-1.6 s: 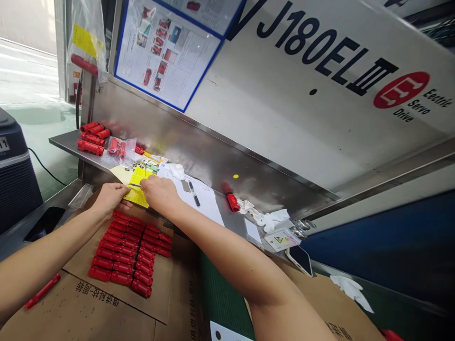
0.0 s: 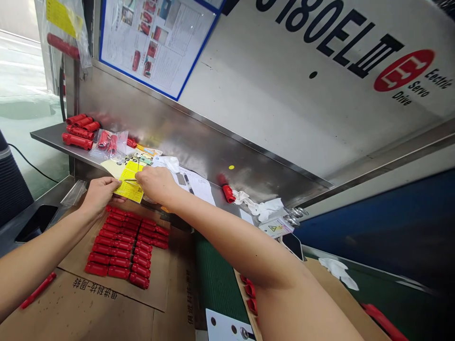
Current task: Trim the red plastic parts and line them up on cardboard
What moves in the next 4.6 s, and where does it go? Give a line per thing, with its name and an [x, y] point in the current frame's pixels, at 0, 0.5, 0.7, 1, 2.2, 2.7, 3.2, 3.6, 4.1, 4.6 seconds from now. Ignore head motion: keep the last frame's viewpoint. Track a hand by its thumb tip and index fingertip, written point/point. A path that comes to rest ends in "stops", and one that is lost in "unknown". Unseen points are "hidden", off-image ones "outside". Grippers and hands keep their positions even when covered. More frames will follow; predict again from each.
slim utility knife: [132, 180] [139, 183] [141, 184] [145, 186] [150, 151] [170, 311] [169, 305] stops
yellow label with QR code: [129, 190] [128, 190] [126, 190] [126, 189] [120, 194] [112, 197] [103, 200] [124, 194] stops
pale yellow sticker backing sheet: [112, 168] [112, 168] [112, 168] [112, 168] [112, 168] [112, 168] [112, 168] [117, 172] [118, 176] [120, 176]
right hand: [142, 179]/[140, 181] [149, 182]/[147, 184] [150, 183]/[149, 185] [153, 186]/[153, 187] [151, 162]/[154, 157] [166, 312]/[167, 307] [144, 260]/[135, 251] [127, 173]/[121, 168] [127, 175]/[122, 172] [126, 171]/[123, 171]

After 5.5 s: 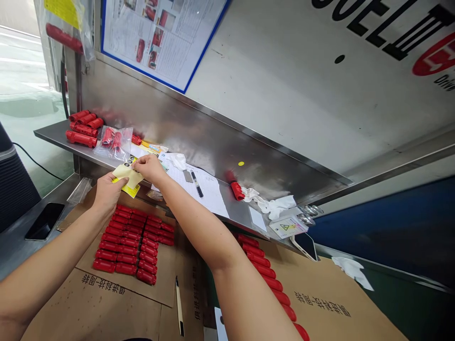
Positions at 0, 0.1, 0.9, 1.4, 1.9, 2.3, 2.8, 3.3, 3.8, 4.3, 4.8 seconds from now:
yellow label with QR code: [131, 189] [130, 189] [95, 275] [76, 312] outside hidden hidden hidden hidden hidden hidden
round black sticker: hidden [133, 163] [90, 247] [80, 278] outside outside outside hidden hidden hidden hidden
left hand: [134, 175]/[128, 171] [132, 172]/[128, 171] [100, 261]/[111, 249] [83, 287]/[94, 292] outside/[70, 330] outside outside unknown
right hand: [131, 164]/[132, 169] [131, 160]/[133, 165] [109, 250]/[103, 246] [75, 284]/[89, 278] outside outside outside unknown

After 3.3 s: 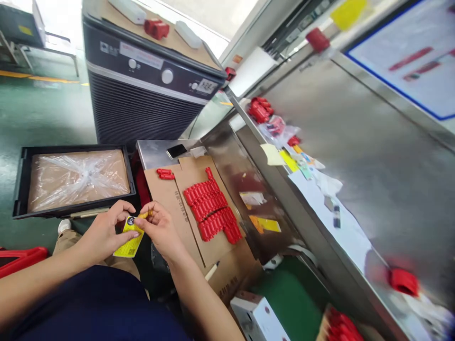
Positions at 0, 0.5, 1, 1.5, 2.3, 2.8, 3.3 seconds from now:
yellow label with QR code: [131, 238] outside [20, 171] [35, 172] [15, 165] hidden hidden
left hand: [137, 231]/[133, 216] [16, 170]/[29, 187] [47, 177]/[48, 180] [54, 177]/[55, 178] unknown
right hand: [138, 213]/[142, 213] [29, 178]/[10, 179] [21, 167]/[23, 171] [43, 170]/[44, 169] [34, 164]/[34, 167] [80, 258]/[83, 257] [169, 318]/[165, 319]

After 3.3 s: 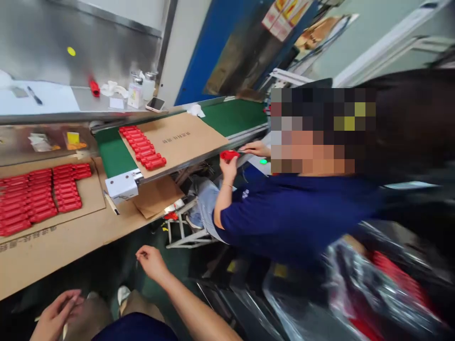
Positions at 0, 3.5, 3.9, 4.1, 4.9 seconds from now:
small white paper slip: hidden hidden hidden [32, 155] outside

